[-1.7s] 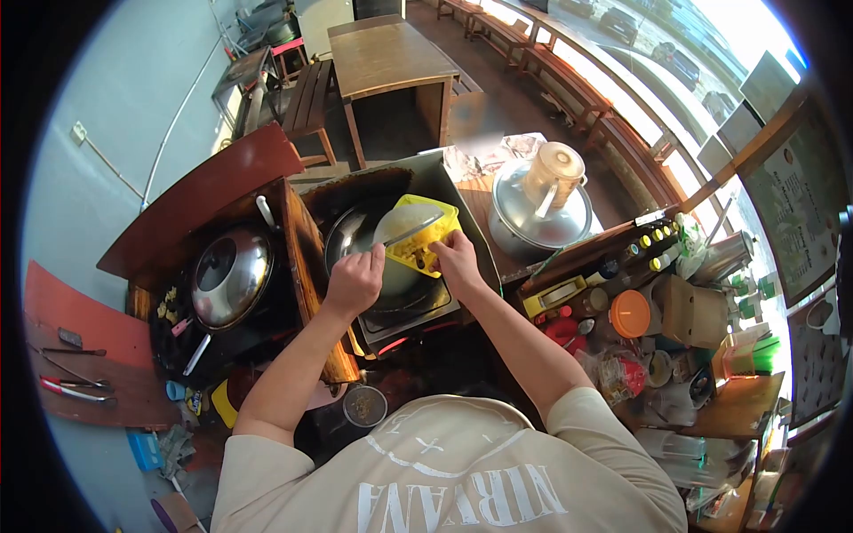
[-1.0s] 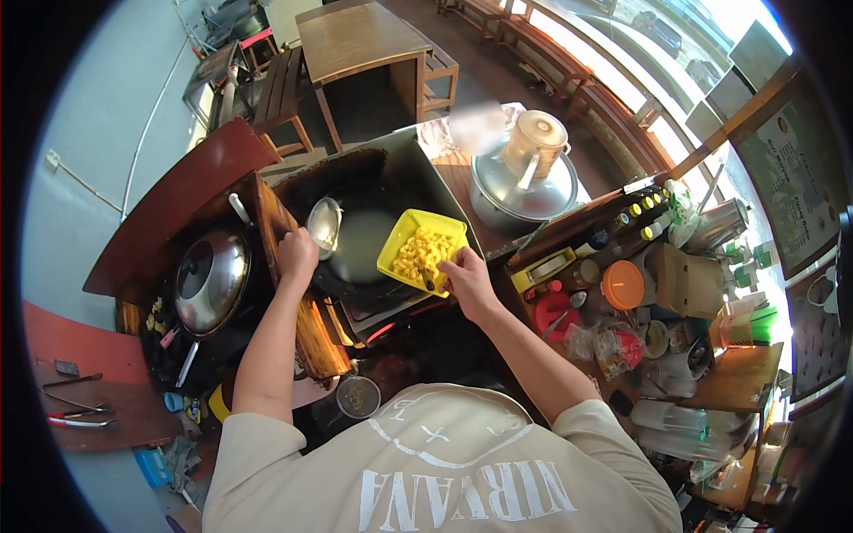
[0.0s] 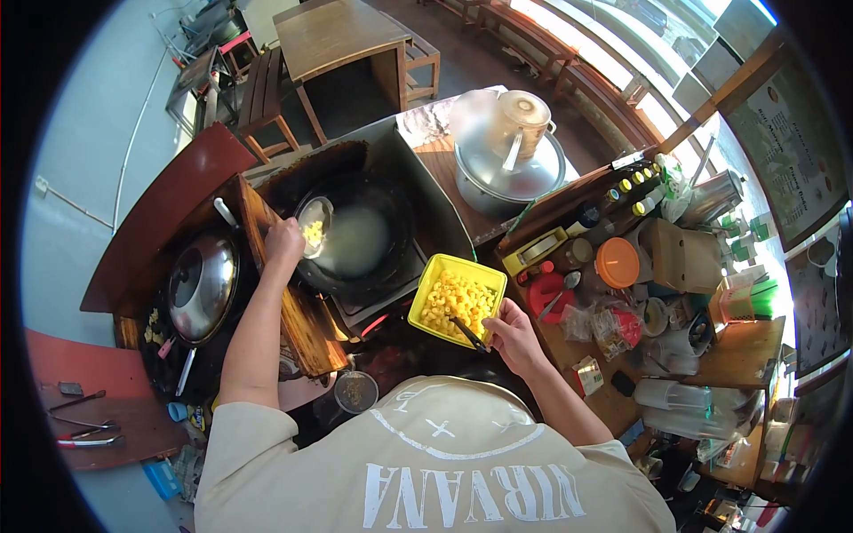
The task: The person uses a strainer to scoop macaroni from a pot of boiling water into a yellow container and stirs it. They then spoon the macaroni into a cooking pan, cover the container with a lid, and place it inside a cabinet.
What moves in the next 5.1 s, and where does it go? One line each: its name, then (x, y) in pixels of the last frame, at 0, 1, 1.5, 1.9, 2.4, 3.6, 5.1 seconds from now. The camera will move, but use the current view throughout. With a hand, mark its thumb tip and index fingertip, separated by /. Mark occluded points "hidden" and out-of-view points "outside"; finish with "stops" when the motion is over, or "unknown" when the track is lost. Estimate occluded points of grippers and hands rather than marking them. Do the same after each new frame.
metal mesh strainer: (315, 225) (311, 216) (370, 222) (333, 213) (365, 232) (291, 219) (314, 239)
yellow plastic container of macaroni: (457, 301) (475, 312) (479, 317) (481, 317) (481, 316) (452, 306) (356, 247)
black spoon: (469, 333) (484, 344) (486, 350) (487, 350) (488, 347) (461, 334) (367, 268)
left hand: (295, 229)/(293, 233) (298, 228)/(296, 230) (343, 238)/(350, 246) (304, 225)/(305, 229) (334, 242)/(337, 249) (260, 235)/(268, 246) (286, 284)/(285, 269)
right hand: (486, 318)/(491, 312) (501, 332)/(506, 324) (502, 337)/(509, 330) (505, 337)/(512, 330) (505, 336)/(512, 330) (479, 322)/(484, 312) (374, 246)/(385, 246)

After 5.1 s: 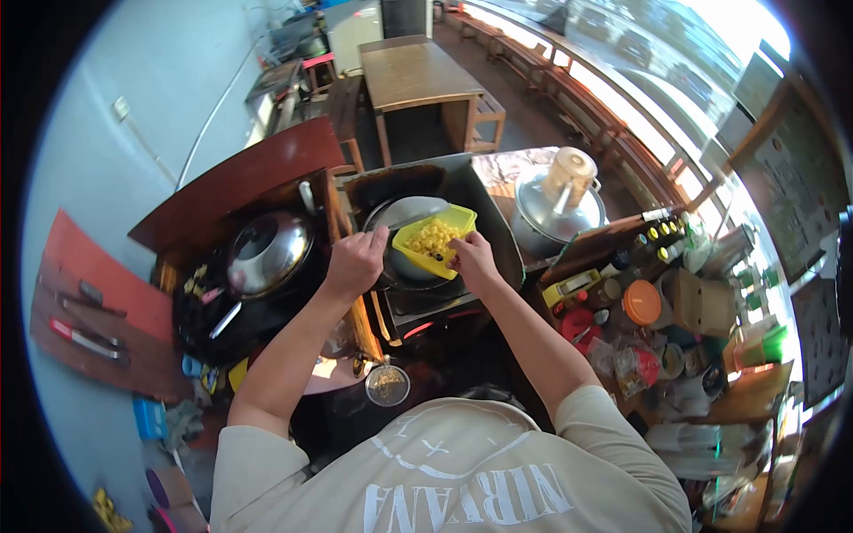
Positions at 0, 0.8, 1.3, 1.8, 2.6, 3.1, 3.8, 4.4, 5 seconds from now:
metal mesh strainer: (413, 213) (227, 490) (214, 486) (224, 483) (223, 488) (222, 489) hidden hidden hidden
yellow plastic container of macaroni: (435, 239) (359, 277) (263, 285) (229, 297) (247, 316) (246, 316) (257, 338) (268, 350) (257, 355)
black spoon: (440, 257) (392, 284) (284, 296) (244, 317) (263, 332) (262, 337) (265, 372) (274, 384) (263, 386)
left hand: (379, 243)/(383, 231) (229, 507)/(231, 506) (209, 495)/(210, 495) (214, 497)/(216, 496) (212, 501)/(213, 502) (210, 493)/(208, 495) (216, 355)/(219, 365) (217, 356)/(225, 359) (204, 351)/(207, 352)
right hand: (449, 240)/(457, 243) (394, 277)/(391, 271) (274, 285)/(277, 280) (232, 303)/(239, 292) (251, 318)/(258, 307) (253, 322)/(259, 308) (264, 364)/(269, 341) (277, 376)/(281, 360) (269, 380)/(273, 361)

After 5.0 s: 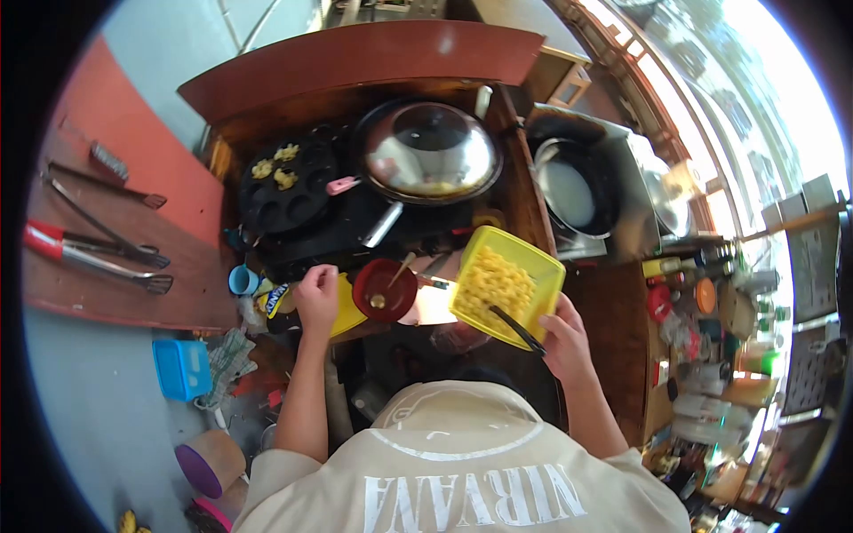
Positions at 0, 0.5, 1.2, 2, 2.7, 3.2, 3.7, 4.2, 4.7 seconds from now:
yellow plastic container of macaroni: (507, 286) (507, 313) (535, 313) (383, 254) (455, 262) (538, 293) (562, 303) (537, 305) (372, 310)
black spoon: (517, 328) (528, 341) (537, 339) (340, 260) (428, 277) (528, 323) (557, 324) (528, 313) (343, 303)
left hand: (333, 268)/(332, 269) (519, 349)/(526, 338) (525, 362)/(535, 356) (336, 276)/(333, 270) (411, 293)/(407, 287) (513, 342)/(522, 340) (543, 333)/(546, 330) (525, 332)/(528, 330) (345, 292)/(343, 300)
right hand: (542, 321)/(539, 297) (538, 332)/(543, 322) (560, 330)/(566, 326) (421, 273)/(428, 267) (491, 293)/(499, 284) (564, 321)/(574, 318) (583, 326)/(595, 325) (560, 326)/(571, 325) (402, 329)/(416, 324)

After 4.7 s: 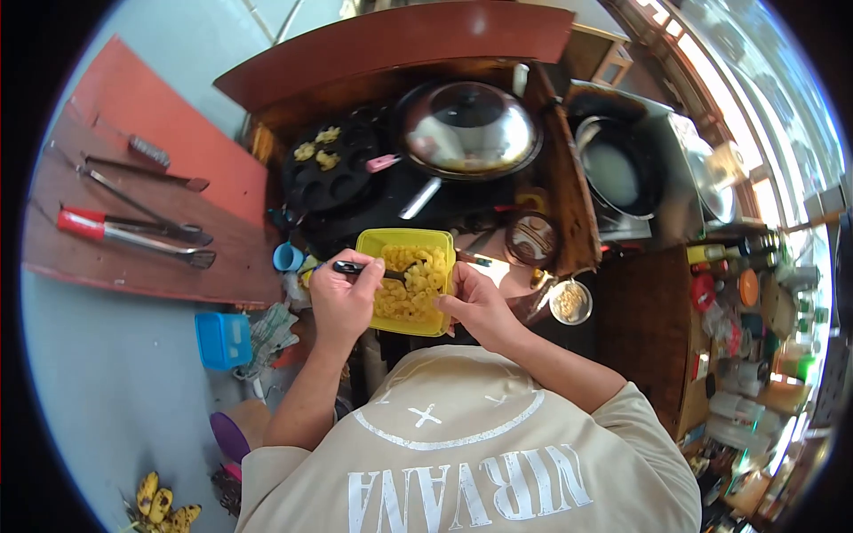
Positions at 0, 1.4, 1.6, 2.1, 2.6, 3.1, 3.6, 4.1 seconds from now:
yellow plastic container of macaroni: (407, 280) (354, 229) (353, 231) (349, 226) (342, 225) (342, 215) (341, 200) (352, 213)
black spoon: (377, 272) (284, 183) (284, 184) (322, 217) (329, 243) (308, 214) (301, 161) (332, 134)
left hand: (380, 261)/(377, 269) (285, 184)/(282, 177) (285, 186)/(285, 176) (323, 237)/(323, 229) (324, 238)/(329, 240) (298, 206)/(303, 207) (289, 152)/(293, 154) (332, 133)/(333, 127)
right hand: (435, 299)/(449, 294) (373, 241)/(381, 238) (372, 242)/(379, 239) (366, 241)/(372, 238) (358, 240)/(367, 238) (360, 226)/(368, 223) (356, 211)/(363, 207) (367, 227)/(377, 228)

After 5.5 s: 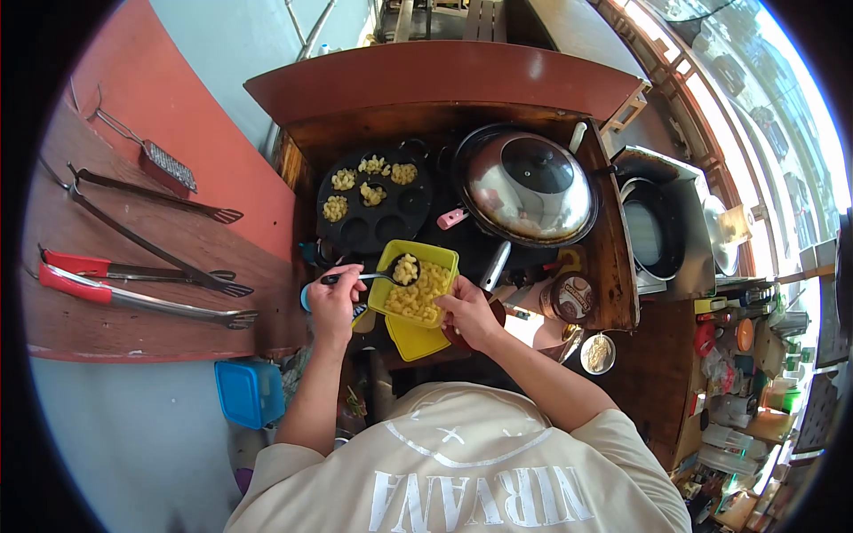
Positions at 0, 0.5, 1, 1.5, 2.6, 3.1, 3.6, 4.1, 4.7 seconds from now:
yellow plastic container of macaroni: (414, 282) (431, 308) (450, 315) (442, 323) (447, 309) (437, 299) (443, 308) (460, 319) (457, 326)
black spoon: (375, 276) (346, 169) (357, 161) (363, 169) (381, 275) (415, 306) (337, 205) (372, 201) (360, 197)
left hand: (354, 270)/(360, 267) (341, 168)/(339, 164) (354, 168)/(356, 159) (359, 177)/(359, 170) (378, 282)/(378, 276) (402, 305)/(406, 303) (330, 205)/(330, 203) (372, 208)/(372, 199) (362, 208)/(362, 199)
right hand: (436, 299)/(445, 295) (456, 323)/(467, 320) (475, 331)/(486, 330) (466, 340)/(478, 338) (471, 328)/(481, 325) (459, 320)/(467, 315) (467, 325)/(474, 320) (485, 338)/(494, 332) (482, 344)/(491, 339)

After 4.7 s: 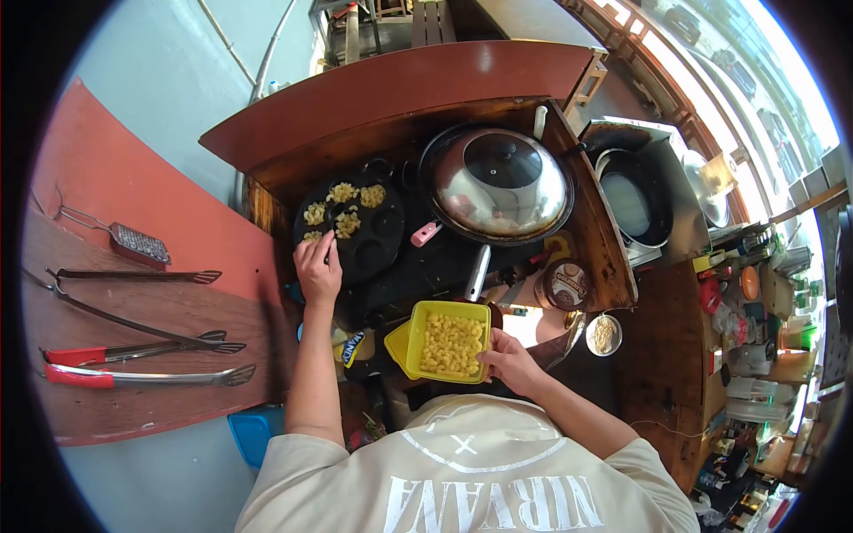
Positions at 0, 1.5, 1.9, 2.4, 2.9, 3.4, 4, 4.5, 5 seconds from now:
yellow plastic container of macaroni: (449, 341) (467, 354) (471, 349) (466, 352) (491, 352) (521, 352) (494, 358) (557, 390) (596, 438)
black spoon: (329, 232) (327, 266) (339, 246) (417, 353) (480, 350) (513, 357) (487, 363) hidden hidden
yellow lid with cartoon label: (400, 346) (400, 346) (400, 346) (400, 346) (418, 352) (422, 363) (388, 387) (609, 421) (649, 464)
left hand: (333, 242)/(332, 233) (329, 279)/(326, 269) (340, 249)/(338, 238) (396, 371)/(399, 359) (424, 378)/(420, 367) (421, 386)/(419, 385) (364, 401)/(364, 392) (536, 414)/(523, 409) (573, 464)/(568, 463)
right hand: (477, 354)/(486, 347) (497, 368)/(502, 359) (498, 365)/(504, 357) (494, 368)/(497, 358) (521, 374)/(518, 357) (549, 376)/(546, 357) (528, 370)/(522, 355) (588, 386)/(584, 375) (623, 423)/(622, 414)

